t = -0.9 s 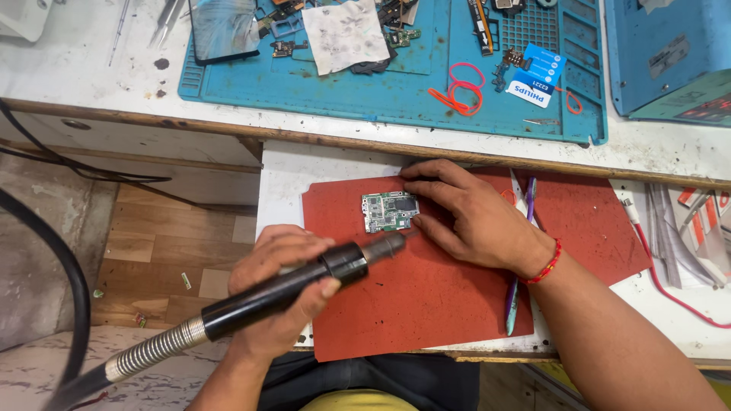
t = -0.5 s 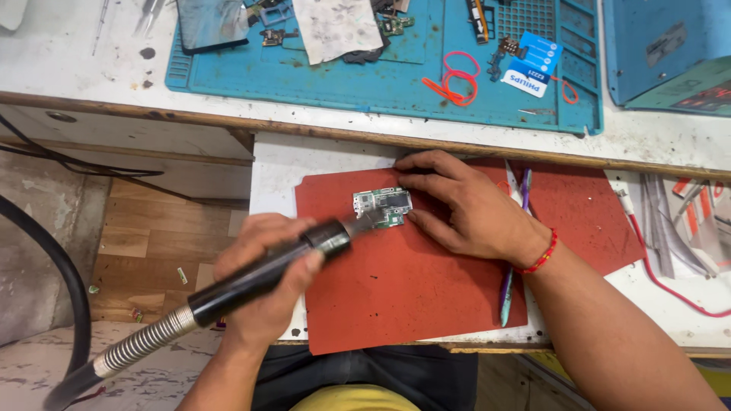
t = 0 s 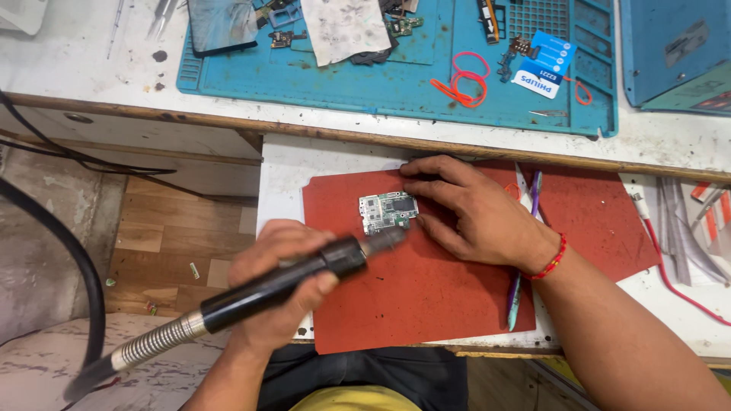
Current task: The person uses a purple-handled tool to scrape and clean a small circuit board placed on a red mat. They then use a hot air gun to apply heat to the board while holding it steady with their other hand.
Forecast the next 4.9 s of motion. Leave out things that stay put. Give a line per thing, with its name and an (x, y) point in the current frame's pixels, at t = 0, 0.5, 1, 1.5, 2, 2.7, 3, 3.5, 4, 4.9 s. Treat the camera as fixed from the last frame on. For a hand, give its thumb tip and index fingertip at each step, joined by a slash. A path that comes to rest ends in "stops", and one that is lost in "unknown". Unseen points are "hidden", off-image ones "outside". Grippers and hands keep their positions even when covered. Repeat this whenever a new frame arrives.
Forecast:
black hot air gun: (272, 290) (255, 286) (231, 267) (238, 268) (238, 269) (240, 271) (244, 281) (241, 271) stops
left hand: (326, 266)/(312, 241) (316, 261)/(301, 232) (293, 255)/(285, 232) (303, 255)/(293, 233) (306, 255)/(297, 232) (306, 255)/(296, 228) (307, 260)/(298, 234) (301, 255)/(296, 231) (314, 263)/(303, 232) (307, 258)/(295, 230)

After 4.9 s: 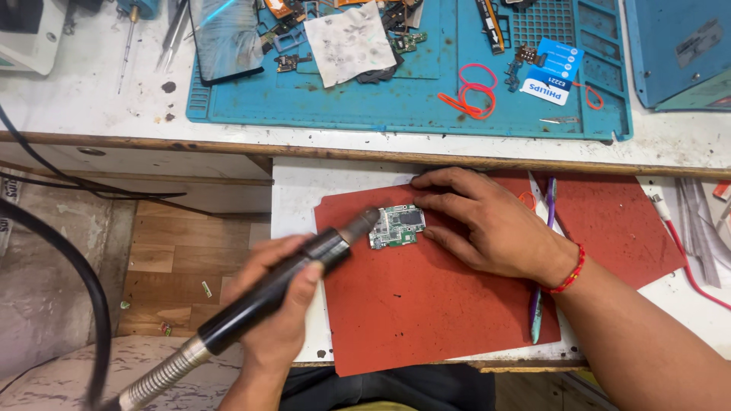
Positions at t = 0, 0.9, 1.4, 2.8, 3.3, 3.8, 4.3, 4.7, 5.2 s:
small green circuit board: (396, 225) (396, 227) (392, 239) (403, 239) (407, 240) (403, 234) stops
left hand: (325, 281)/(311, 254) (340, 286)/(321, 253) (335, 285)/(318, 259) (309, 274)/(304, 260) (324, 279)/(316, 263) (320, 279)/(315, 259) (322, 281)/(312, 260) stops
right hand: (430, 235)/(414, 199) (432, 238)/(419, 206) (430, 247)/(416, 214) (423, 279)/(396, 196) (427, 276)/(402, 201) (429, 262)/(406, 194) (433, 257)/(404, 194) stops

